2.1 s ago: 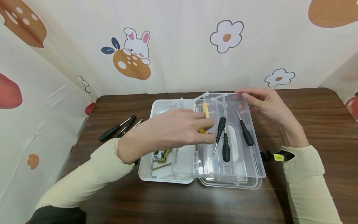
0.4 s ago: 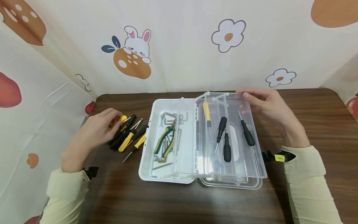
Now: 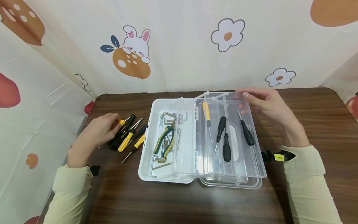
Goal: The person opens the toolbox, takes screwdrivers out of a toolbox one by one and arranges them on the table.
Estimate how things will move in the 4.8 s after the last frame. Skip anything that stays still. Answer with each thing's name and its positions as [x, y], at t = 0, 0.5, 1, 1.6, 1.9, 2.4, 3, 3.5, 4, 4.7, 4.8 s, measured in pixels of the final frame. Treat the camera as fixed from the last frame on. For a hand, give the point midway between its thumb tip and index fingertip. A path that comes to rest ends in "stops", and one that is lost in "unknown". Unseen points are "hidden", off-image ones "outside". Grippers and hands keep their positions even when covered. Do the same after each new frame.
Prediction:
left hand: [118, 125] [119, 127] [122, 125] [122, 126] [125, 120] [145, 117] [180, 118] [203, 119] [218, 128] [220, 133] [219, 133]

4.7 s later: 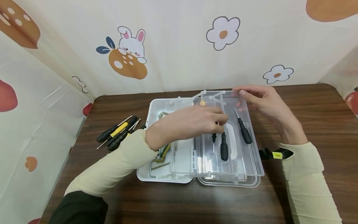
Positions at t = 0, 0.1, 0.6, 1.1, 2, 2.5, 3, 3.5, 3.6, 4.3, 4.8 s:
small black screwdriver: [214, 136] [215, 136] [213, 136] [192, 127] [136, 121] [120, 134] [126, 140] [128, 141] [128, 141] [127, 144] [124, 147]
left hand: [217, 132] [216, 132] [213, 128] [187, 122] [134, 123] [120, 139] [124, 149] [124, 152] [125, 151] [149, 133] [183, 135]

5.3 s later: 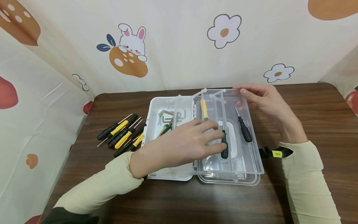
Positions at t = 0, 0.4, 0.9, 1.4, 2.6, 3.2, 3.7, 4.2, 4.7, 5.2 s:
black screwdriver with ribbed handle: [224, 142] [224, 146] [221, 158] [223, 157] [166, 123] [138, 121] [129, 127] [131, 132] [131, 133] [134, 135]
left hand: [217, 147] [221, 151] [219, 155] [219, 153] [163, 124] [139, 123] [130, 130] [130, 134] [130, 136] [132, 139]

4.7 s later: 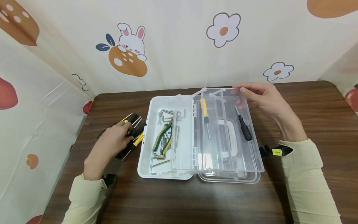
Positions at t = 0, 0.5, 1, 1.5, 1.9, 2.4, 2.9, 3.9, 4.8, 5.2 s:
black screwdriver: [244, 128] [244, 128] [244, 128] [244, 128] [244, 128] [244, 128] [244, 128] [244, 141] [246, 147] [235, 139]
left hand: [131, 136] [132, 138] [133, 137] [146, 127] [170, 125] [199, 120] [224, 118] [244, 140] [243, 142] [227, 132]

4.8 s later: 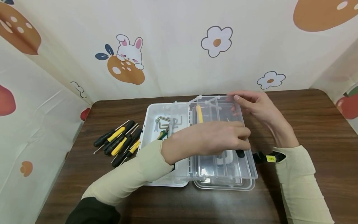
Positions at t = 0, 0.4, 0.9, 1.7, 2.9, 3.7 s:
black screwdriver: [239, 152] [228, 144] [196, 131] [146, 130] [124, 145] [125, 145]
left hand: [237, 147] [221, 138] [192, 130] [144, 133] [126, 147] [127, 146]

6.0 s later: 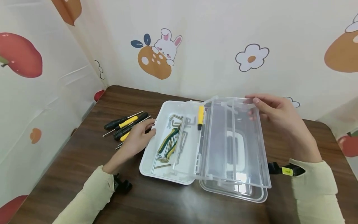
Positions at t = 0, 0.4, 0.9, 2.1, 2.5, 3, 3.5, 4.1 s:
slim yellow screwdriver with black collar: [200, 123] [200, 123] [200, 123] [226, 128] [225, 128] [223, 127] [208, 115] [161, 113]
white and clear plastic toolbox with fold-out tray: [212, 146] [213, 146] [215, 150] [219, 149] stops
left hand: [157, 125] [158, 125] [161, 125] [207, 127] [210, 129] [208, 128] [190, 116] [148, 115]
right hand: [251, 100] [251, 102] [254, 112] stops

